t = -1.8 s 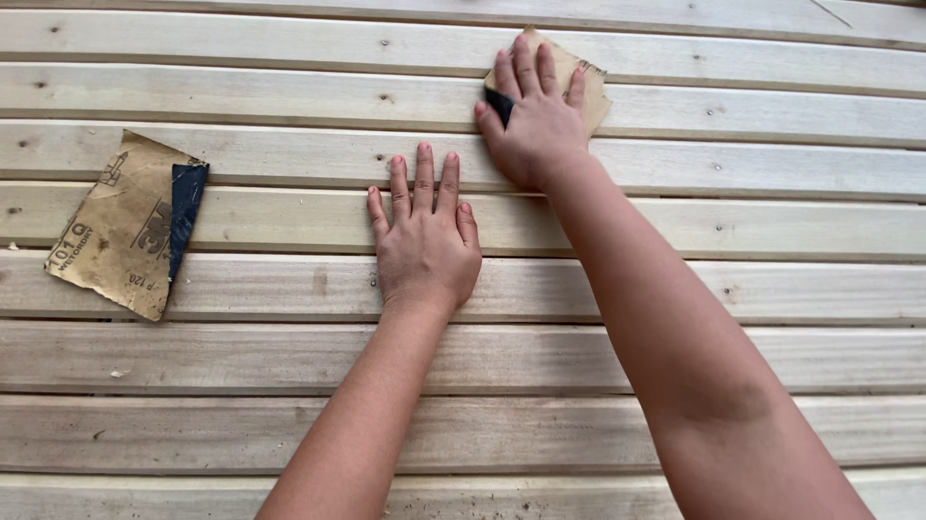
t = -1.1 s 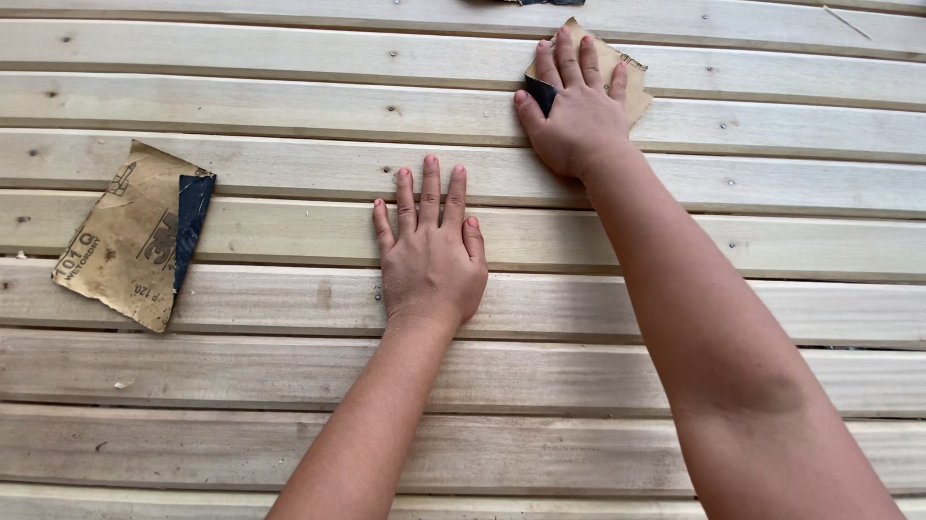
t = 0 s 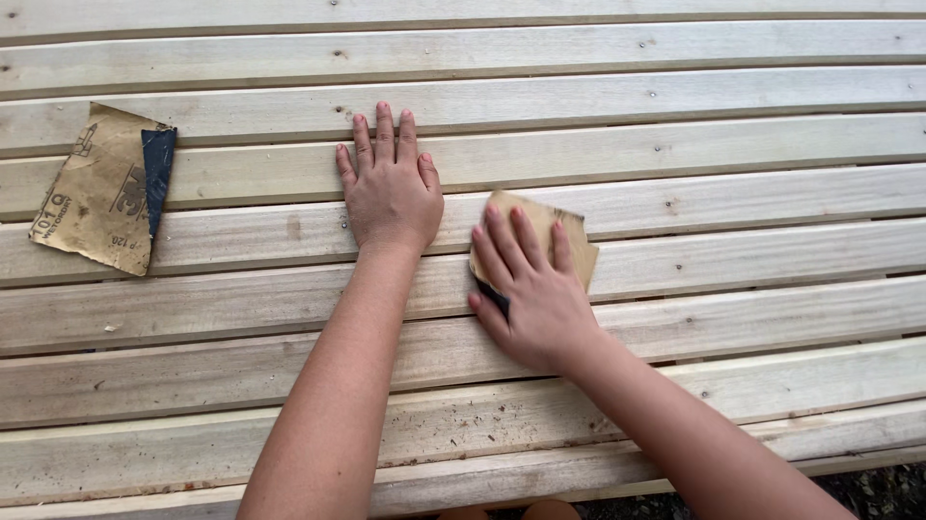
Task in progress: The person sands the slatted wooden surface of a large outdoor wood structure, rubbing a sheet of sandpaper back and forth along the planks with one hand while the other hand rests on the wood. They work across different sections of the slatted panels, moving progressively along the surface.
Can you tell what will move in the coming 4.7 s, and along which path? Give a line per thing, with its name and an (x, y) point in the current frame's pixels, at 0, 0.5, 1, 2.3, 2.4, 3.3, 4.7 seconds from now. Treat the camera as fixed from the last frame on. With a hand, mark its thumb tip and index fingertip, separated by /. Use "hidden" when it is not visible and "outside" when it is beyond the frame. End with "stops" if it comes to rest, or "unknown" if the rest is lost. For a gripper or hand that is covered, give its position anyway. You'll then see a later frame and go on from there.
folded tan sandpaper sheet with black corner: (532, 256) (518, 144) (517, 225) (525, 231) (514, 166) (524, 216) (559, 282)
left hand: (425, 155)/(404, 110) (430, 172)/(404, 125) (440, 238)/(416, 190) (438, 233)/(417, 185) (436, 230)/(417, 184) (435, 231)/(416, 184) (434, 241)/(416, 192)
right hand: (467, 287)/(474, 214) (443, 160)/(475, 91) (447, 253)/(466, 178) (449, 262)/(467, 189) (435, 194)/(456, 125) (442, 246)/(473, 171) (485, 315)/(501, 237)

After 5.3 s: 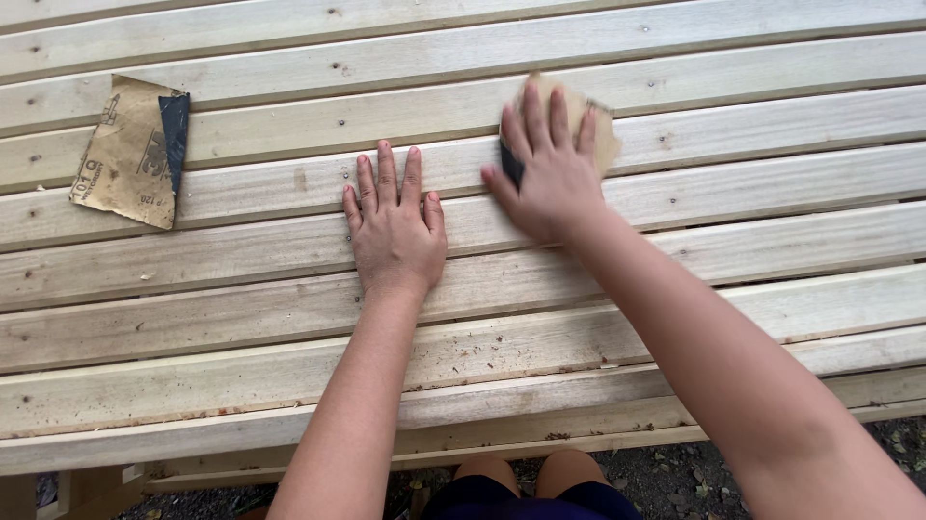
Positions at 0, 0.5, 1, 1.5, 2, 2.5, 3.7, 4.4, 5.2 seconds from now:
folded tan sandpaper sheet with black corner: (558, 134) (576, 89) (617, 205) (654, 225) (669, 111) (680, 110) (687, 233) (686, 233) (687, 217)
left hand: (431, 195)/(411, 148) (430, 197)/(408, 152) (428, 197)/(407, 152) (424, 197)/(403, 150) (417, 193)/(396, 146) (416, 180)/(384, 140) stops
right hand: (476, 163)/(505, 91) (483, 113)/(517, 43) (539, 247)/(558, 166) (568, 254)/(594, 175) (579, 121)/(622, 51) (588, 126)/(626, 57) (600, 275)/(624, 195) (596, 271)/(621, 191) (602, 258)/(625, 176)

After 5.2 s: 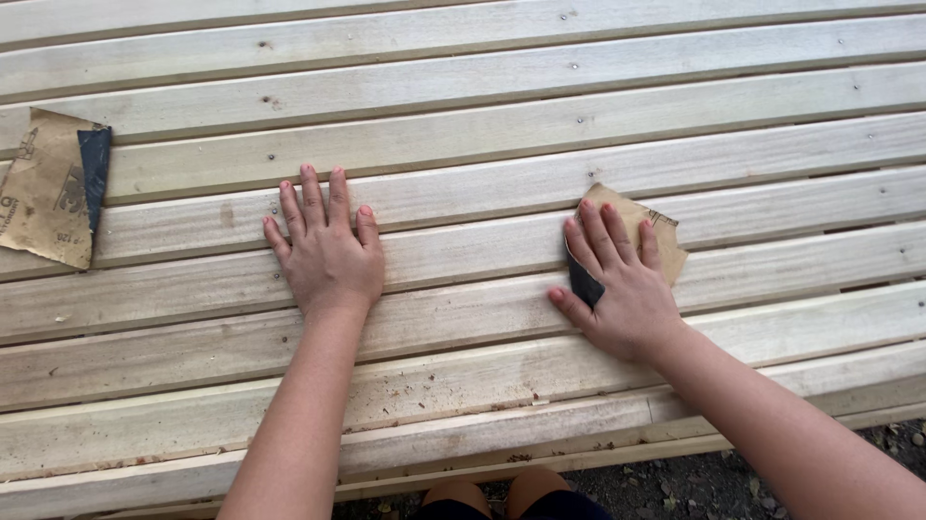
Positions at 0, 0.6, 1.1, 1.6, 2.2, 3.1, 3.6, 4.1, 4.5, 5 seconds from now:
folded tan sandpaper sheet with black corner: (622, 248) (607, 252) (585, 101) (579, 192) (571, 277) (540, 160) (525, 285) (485, 149) (477, 212) (479, 275)
left hand: (363, 208)/(334, 168) (365, 206)/(335, 165) (366, 207)/(336, 167) (368, 211)/(339, 169) (370, 207)/(341, 168) (372, 211)/(343, 170) (376, 208)/(347, 167) (377, 208)/(350, 167) stops
right hand: (543, 288)/(565, 207) (524, 285)/(550, 204) (490, 110)/(532, 41) (496, 228)/(520, 152) (495, 328)/(503, 245) (457, 193)/(485, 118) (451, 341)/(457, 255) (397, 178)/(429, 103) (404, 251)/(422, 175) (410, 319)/(420, 240)

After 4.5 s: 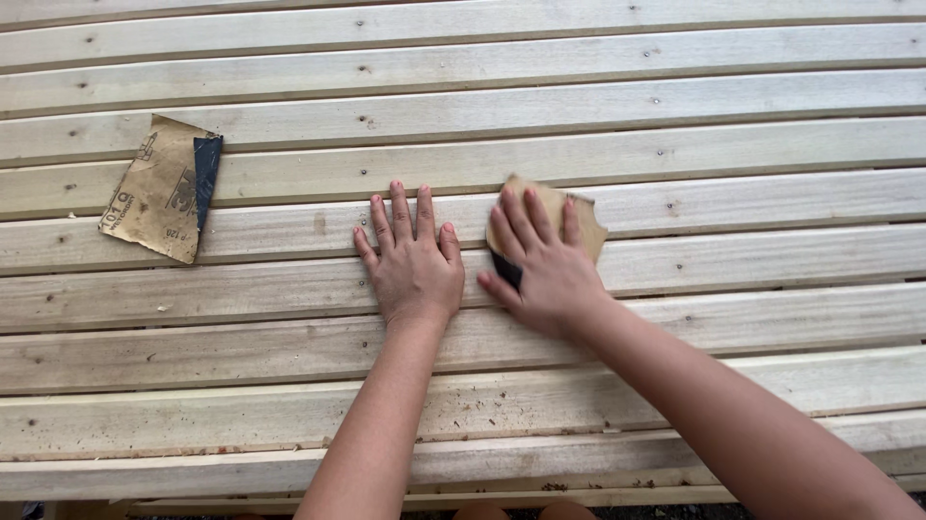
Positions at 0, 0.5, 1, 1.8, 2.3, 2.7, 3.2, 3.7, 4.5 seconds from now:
folded tan sandpaper sheet with black corner: (544, 237) (544, 300) (534, 121) (520, 149) (532, 160) (576, 265) (583, 104) (635, 196) (684, 151)
left hand: (446, 226)/(422, 184) (449, 223)/(425, 183) (447, 226)/(423, 186) (451, 228)/(427, 188) (450, 228)/(424, 187) (450, 224)/(426, 183) (444, 226)/(420, 185) (442, 229)/(416, 189) (557, 241)/(530, 189)
right hand: (471, 271)/(491, 197) (474, 338)/(487, 260) (453, 132)/(480, 74) (450, 170)/(472, 110) (463, 187)/(480, 129) (508, 308)/(518, 236) (502, 121)/(534, 61) (561, 227)/(581, 161) (602, 169)/(629, 108)

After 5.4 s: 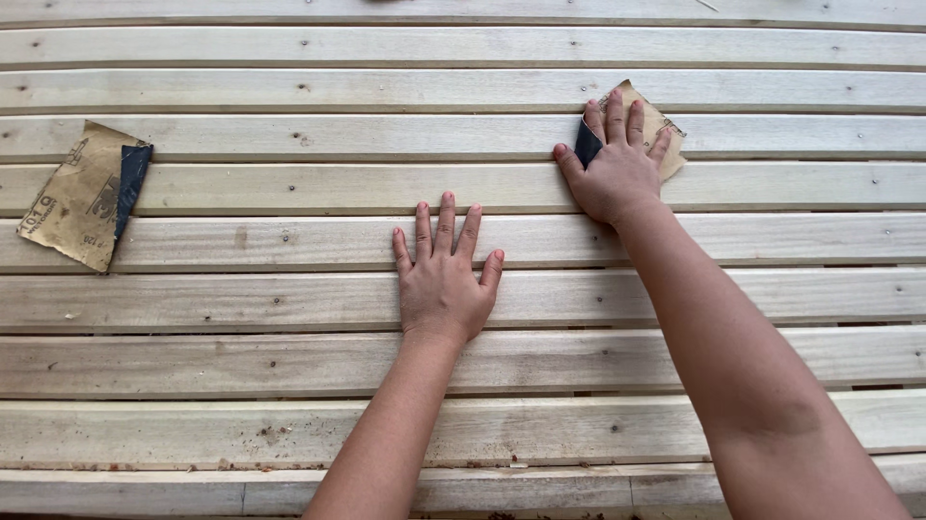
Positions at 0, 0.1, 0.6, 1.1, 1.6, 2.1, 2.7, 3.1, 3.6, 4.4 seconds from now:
folded tan sandpaper sheet with black corner: (629, 139) (623, 170) (612, 169) (604, 339) (578, 152) (571, 168) (553, 296) (543, 161) (525, 194) (496, 164)
left hand: (499, 253)/(476, 207) (500, 254)/(475, 207) (498, 258)/(473, 210) (501, 256)/(476, 208) (499, 257)/(476, 210) (445, 256)/(428, 208) (351, 232)/(321, 191) (355, 230)/(326, 189) stops
right hand: (548, 143)/(586, 94) (546, 179)/(581, 126) (533, 191)/(561, 133) (529, 382)/(541, 303) (500, 161)/(533, 104) (495, 187)/(525, 131) (481, 334)/(500, 262) (460, 170)/(504, 117) (449, 218)/(478, 156) (424, 183)/(450, 126)

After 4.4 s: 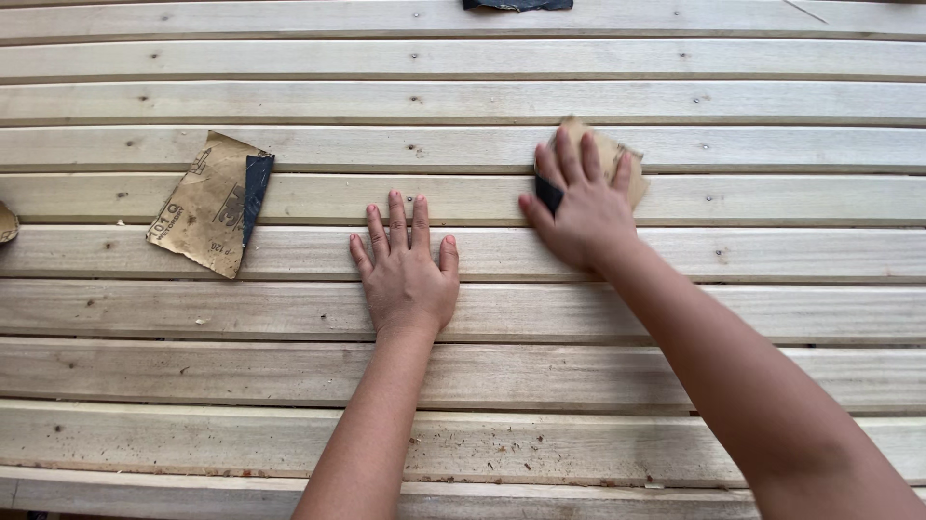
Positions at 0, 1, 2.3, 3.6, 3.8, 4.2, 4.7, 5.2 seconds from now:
folded tan sandpaper sheet with black corner: (589, 173) (576, 208) (557, 140) (580, 235) (576, 181) (576, 282) (578, 356) (594, 201)
left hand: (446, 238)/(416, 196) (453, 237)/(423, 194) stops
right hand: (515, 192)/(539, 134) (502, 235)/(525, 173) (476, 151)/(507, 96) (494, 253)/(535, 186) (493, 185)/(537, 129) (493, 313)/(519, 240) (500, 387)/(515, 307) (517, 212)/(548, 156)

